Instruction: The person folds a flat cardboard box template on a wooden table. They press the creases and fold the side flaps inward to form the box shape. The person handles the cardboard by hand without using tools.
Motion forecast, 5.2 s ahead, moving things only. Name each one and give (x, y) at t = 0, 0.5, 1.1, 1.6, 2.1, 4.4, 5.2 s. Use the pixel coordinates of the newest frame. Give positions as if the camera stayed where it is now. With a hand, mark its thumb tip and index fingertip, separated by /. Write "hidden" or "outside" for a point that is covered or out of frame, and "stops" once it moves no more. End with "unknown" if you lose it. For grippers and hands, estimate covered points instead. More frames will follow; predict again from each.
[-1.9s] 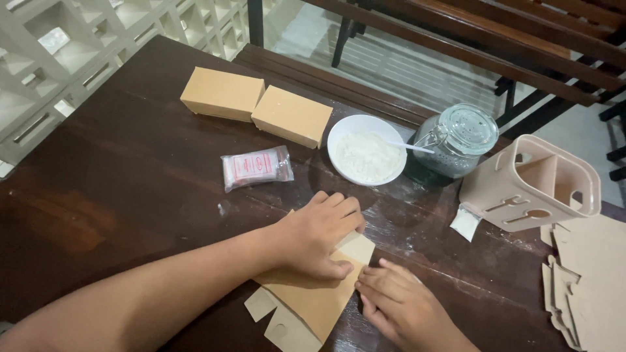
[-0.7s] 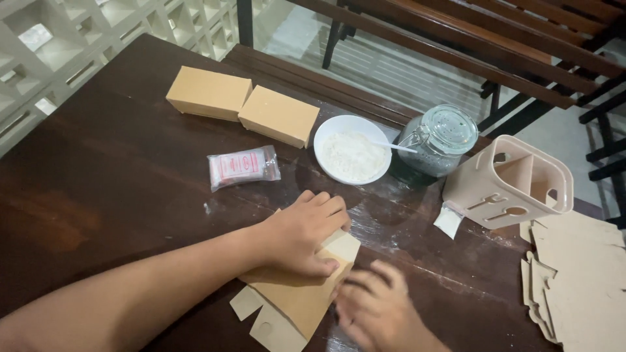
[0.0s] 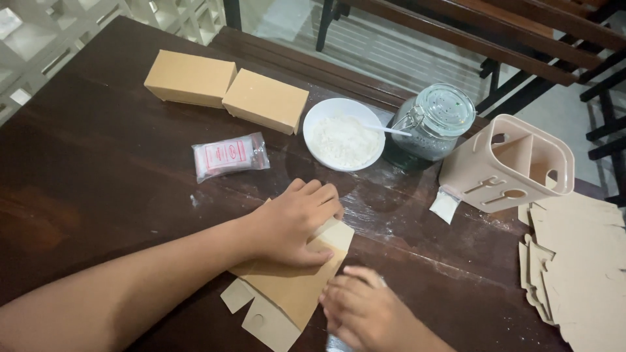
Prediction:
flat brown cardboard box template: (288, 268) (287, 268) (287, 268) (287, 269) (287, 276) (308, 231) (297, 258)
left hand: (329, 253)/(331, 223) (330, 253)/(333, 222) (330, 252)/(333, 222) (329, 253)/(333, 222) (336, 260)/(337, 230) (344, 228)/(342, 212) (345, 230)/(337, 214)
right hand: (324, 313)/(322, 301) (328, 321)/(328, 307) (335, 286)/(331, 278) (334, 290)/(329, 278) (329, 306)/(325, 296) unknown

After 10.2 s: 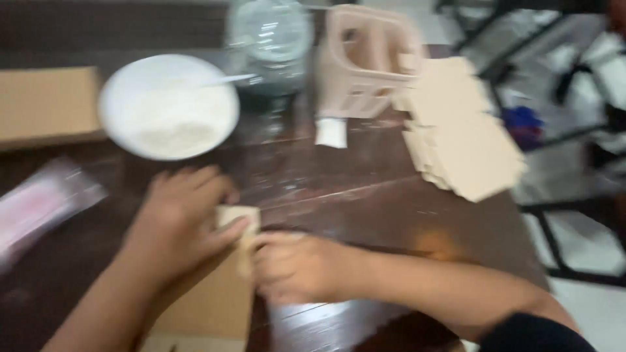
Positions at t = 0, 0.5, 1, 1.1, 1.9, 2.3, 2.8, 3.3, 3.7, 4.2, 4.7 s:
right hand: (268, 304)/(256, 293) (260, 312)/(249, 302) (265, 313)/(248, 306) (263, 300)/(249, 292) (269, 302)/(251, 301) (264, 278)/(251, 274) (265, 306)/(252, 302) (268, 319)/(256, 310) (269, 308)/(256, 301) (268, 314)/(256, 308) (268, 279)/(254, 277)

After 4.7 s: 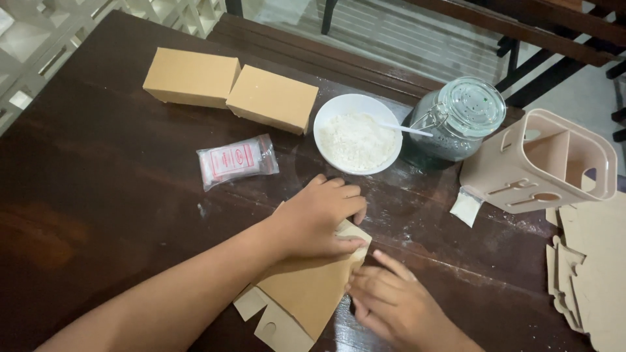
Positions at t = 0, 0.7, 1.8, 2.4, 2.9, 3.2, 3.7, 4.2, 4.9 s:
right hand: (354, 303)/(345, 294) (341, 341)/(330, 320) outside/(322, 336) (334, 351)/(323, 325) (338, 345)/(327, 323) (348, 319)/(341, 300) (343, 323)/(332, 313) (333, 347)/(322, 331) (348, 312)/(342, 299)

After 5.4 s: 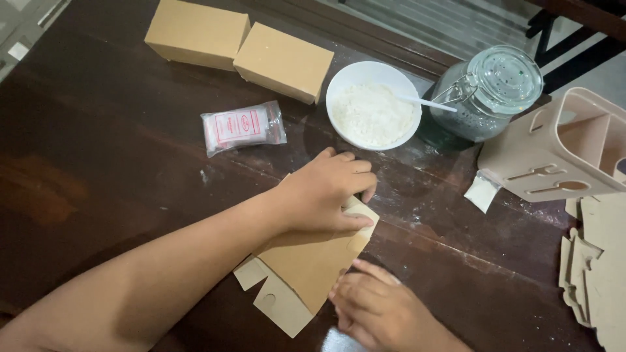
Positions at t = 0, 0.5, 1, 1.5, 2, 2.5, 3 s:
flat brown cardboard box template: (305, 248) (305, 248) (305, 250) (304, 247) (303, 252) (303, 254) (302, 262)
left hand: (364, 220)/(359, 202) (364, 221)/(357, 203) (365, 221)/(357, 203) (364, 223)/(358, 204) (362, 219)/(351, 201) (364, 216)/(360, 193) (329, 256)/(333, 224)
right hand: (333, 321)/(330, 300) (327, 336)/(319, 318) (343, 310)/(332, 290) (346, 291)/(342, 279) (354, 269)/(353, 265) (344, 298)/(341, 293) (327, 335)/(320, 323)

